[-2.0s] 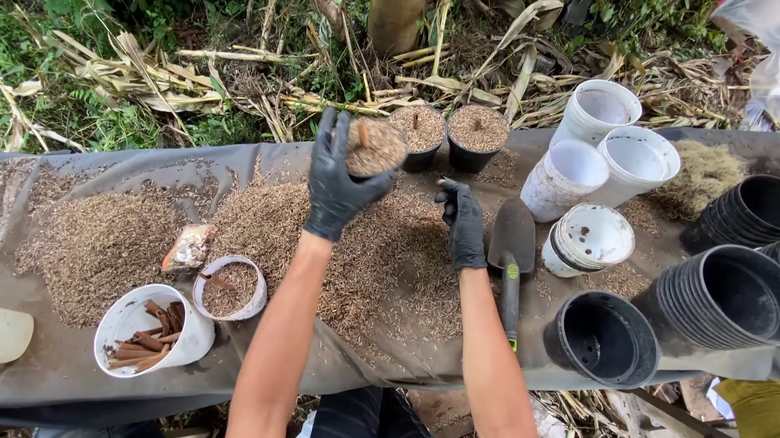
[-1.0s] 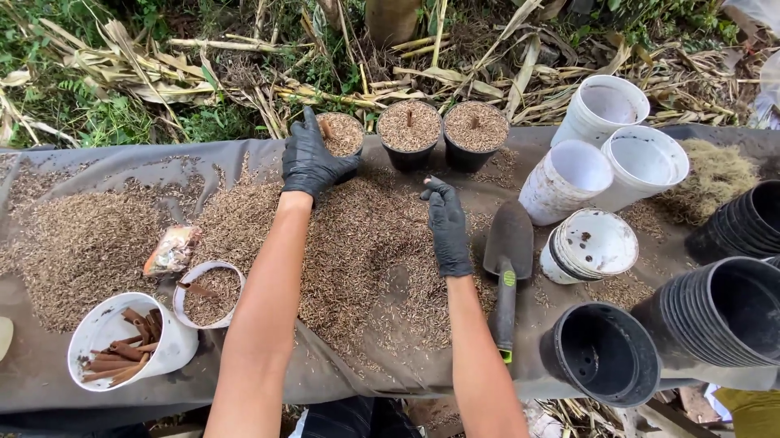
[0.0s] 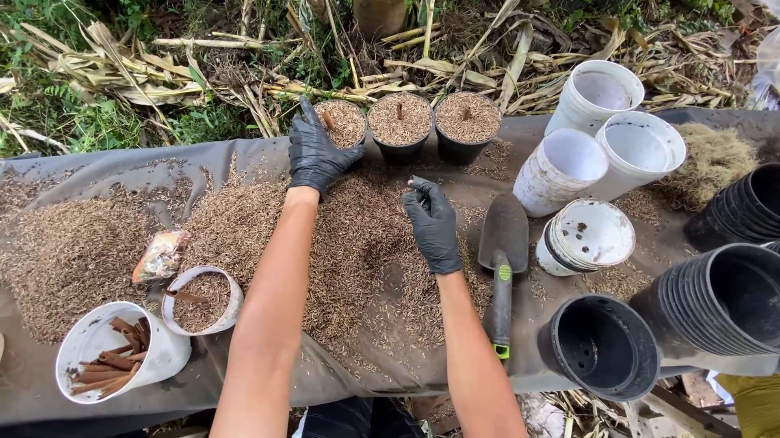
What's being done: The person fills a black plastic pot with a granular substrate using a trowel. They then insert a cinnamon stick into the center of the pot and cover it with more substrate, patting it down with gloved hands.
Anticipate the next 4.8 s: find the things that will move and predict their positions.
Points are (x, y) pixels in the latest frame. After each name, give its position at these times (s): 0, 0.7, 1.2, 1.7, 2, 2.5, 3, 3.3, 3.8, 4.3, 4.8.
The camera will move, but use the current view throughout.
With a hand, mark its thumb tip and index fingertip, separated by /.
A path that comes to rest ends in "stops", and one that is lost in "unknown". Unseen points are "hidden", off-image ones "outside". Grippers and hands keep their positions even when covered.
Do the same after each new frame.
left hand: (371, 149)/(302, 98) (350, 176)/(337, 180) (342, 171)/(308, 171) (331, 157)/(325, 166) (335, 158)/(328, 166) (353, 186)/(349, 204) (349, 221)/(343, 201) (349, 228)/(346, 209) stops
right hand: (402, 195)/(406, 180) (422, 184)/(424, 179) (362, 175)/(363, 171) (348, 173)/(350, 172) (348, 169)/(350, 173) (348, 200)/(348, 198) (428, 197)/(436, 188) (374, 209)/(382, 199) (356, 182)/(352, 178) (422, 217)/(419, 203) (440, 278)/(465, 254)

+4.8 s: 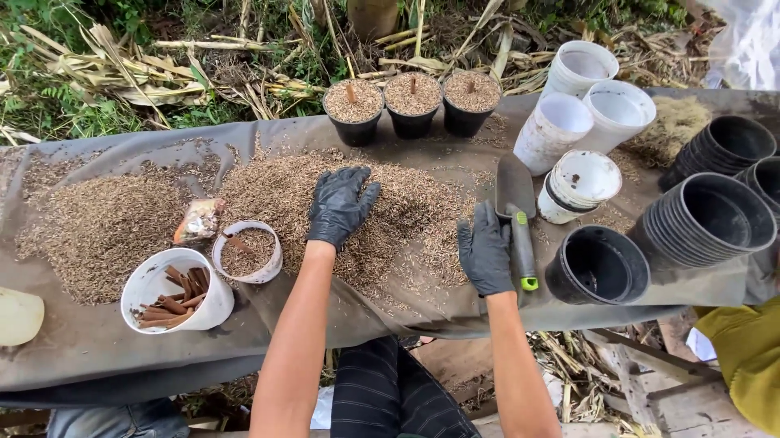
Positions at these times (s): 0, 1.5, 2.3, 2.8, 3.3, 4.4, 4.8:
black plastic pot: (556, 277) (556, 277) (556, 277) (556, 277) hidden (548, 267) (560, 257)
black plastic pot: (602, 265) (602, 265) (602, 265) (602, 265) (602, 265) (593, 251) (605, 244)
left hand: (377, 185)/(370, 171) (377, 189)/(369, 173) (374, 188)/(370, 173) (376, 191)/(370, 173) (375, 191)/(367, 174) (374, 187)/(364, 170) (374, 180)/(363, 154)
right hand: (458, 224)/(476, 207) (408, 218)/(432, 201) (389, 182)/(397, 166) (419, 182)/(422, 183) (512, 263)/(523, 247) (568, 277)/(574, 272) (592, 270)/(593, 264)

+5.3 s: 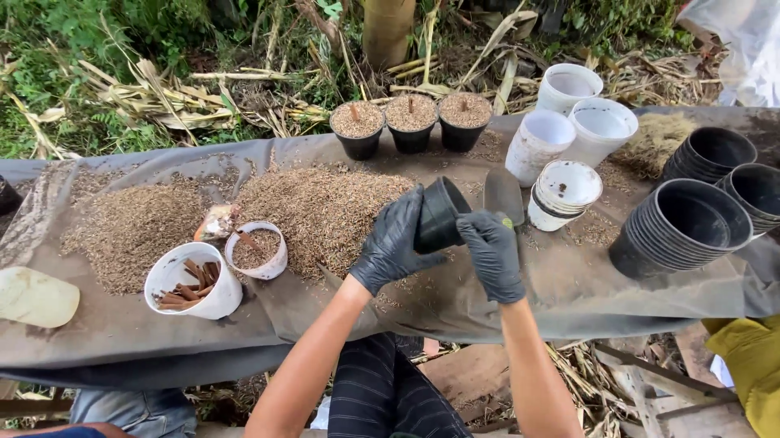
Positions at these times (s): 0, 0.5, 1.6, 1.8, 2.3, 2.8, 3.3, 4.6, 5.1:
black plastic pot: (433, 221) (442, 231) (390, 226) (405, 233) (378, 223) (382, 257) (407, 280) (420, 273) (420, 273)
black plastic pot: (453, 211) (466, 227) (471, 248) (491, 240) (567, 263) (574, 261) (584, 252) stops
left hand: (448, 262)/(422, 184) (444, 271)/(427, 206) (376, 218)/(361, 190) (395, 231)/(370, 198) (383, 244)/(337, 213) (374, 277)/(339, 248) (381, 278)/(388, 256) (342, 283)/(345, 262) (356, 228)/(343, 201)
right hand: (457, 223)/(456, 222) (475, 224)/(475, 225) (477, 280)/(499, 206) (493, 265)/(521, 203) (546, 284)/(601, 229) (554, 279)/(607, 218) (471, 319)/(492, 273) (472, 266)/(473, 243) (500, 257)/(495, 236)

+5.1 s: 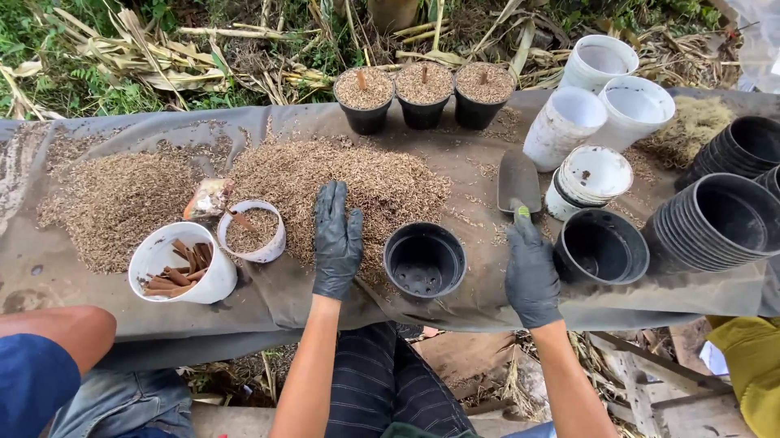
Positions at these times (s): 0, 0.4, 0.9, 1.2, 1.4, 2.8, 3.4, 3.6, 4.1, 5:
black plastic pot: (424, 262) (424, 262) (424, 262) (424, 262) (424, 262) (424, 262) (425, 241) (421, 225) (420, 212) (436, 239)
trowel with gray and green handle: (520, 209) (500, 211) (441, 178) (441, 182) (440, 191) (464, 205) (503, 185) (510, 185) (492, 209) (505, 166)
left hand: (358, 213)/(344, 181) (367, 186)/(354, 156) (384, 183)/(368, 158) (384, 183)/(367, 156) (385, 184)/(369, 157) (418, 284)/(364, 203) (449, 272)/(397, 208) (443, 256)/(388, 201) (441, 232)/(383, 190) (455, 274)/(404, 211)
right hand: (510, 248)/(507, 225) (517, 256)/(518, 217) (459, 224)/(448, 198) (455, 227)/(447, 200) (458, 224)/(454, 204) (473, 206)/(474, 196) (518, 189)/(523, 179) (526, 191)/(533, 176) (523, 195)/(522, 173) (531, 162)/(531, 179)

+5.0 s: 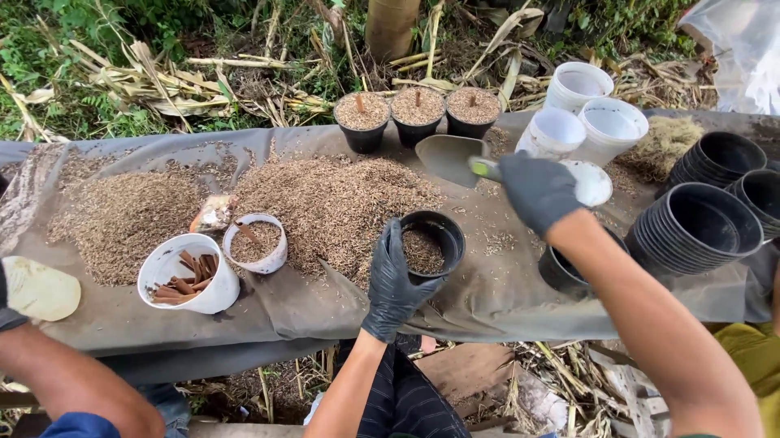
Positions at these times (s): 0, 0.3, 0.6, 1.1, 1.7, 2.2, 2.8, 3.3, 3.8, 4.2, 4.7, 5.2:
trowel with gray and green handle: (475, 165) (446, 161) (425, 165) (420, 184) (412, 190) (429, 168) (485, 180) (468, 195) (498, 162) (437, 192) (443, 176) (489, 168)
left hand: (446, 279)/(396, 220) (387, 238)/(368, 196) (380, 158)/(357, 155) (384, 159)/(376, 174) (385, 162)/(379, 173) (386, 222)/(364, 173) (457, 262)/(383, 217) (460, 261)/(390, 217) (420, 277)/(369, 210) (393, 206)/(387, 183) (451, 275)/(401, 199) (453, 264)/(395, 197)
right hand: (512, 173)/(514, 189) (475, 163)/(475, 172) (440, 161)/(444, 174) (441, 197)/(434, 186) (422, 196)/(415, 186) (442, 178)/(437, 161) (499, 190)/(492, 174) (495, 178)/(498, 183) (530, 150)/(536, 160) (451, 196)/(448, 194) (452, 181)/(453, 174) (500, 179)/(497, 164)

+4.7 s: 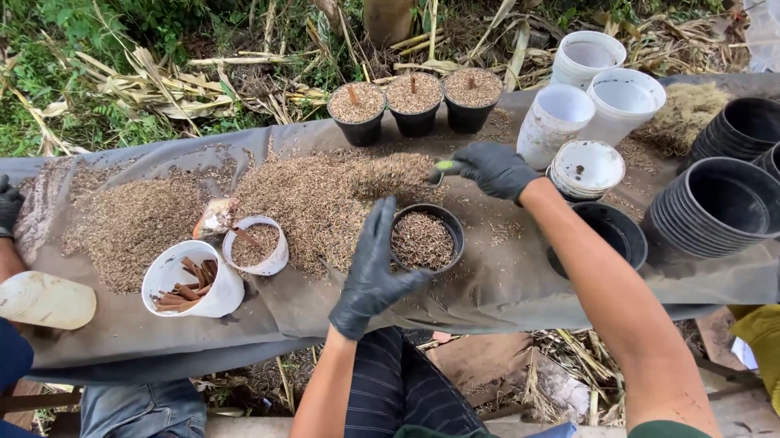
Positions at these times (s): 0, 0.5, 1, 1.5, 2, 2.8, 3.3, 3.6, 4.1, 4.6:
black plastic pot: (425, 240) (420, 234) (422, 233) (421, 236) (409, 239) (414, 253) (425, 251) (439, 249) stops
trowel with gray and green handle: (440, 167) (484, 158) (495, 191) (500, 189) (520, 174) (443, 178) (479, 193) stops
left hand: (443, 276)/(391, 196) (449, 262)/(386, 195) (440, 265)/(389, 197) (441, 274)/(389, 190) (436, 260)/(374, 209) (442, 284)/(384, 225) (448, 280)/(400, 218) (462, 284)/(417, 212) (174, 276)/(174, 264) (196, 281)/(210, 271)
right hand: (450, 172)/(452, 164) (496, 170)/(492, 153) (504, 194)/(507, 182) (512, 192)/(515, 175) (539, 181)/(542, 178) (459, 196)/(461, 176) (482, 215)/(489, 197) (463, 219)/(462, 202) (484, 224)/(470, 187) (486, 214)/(469, 186)

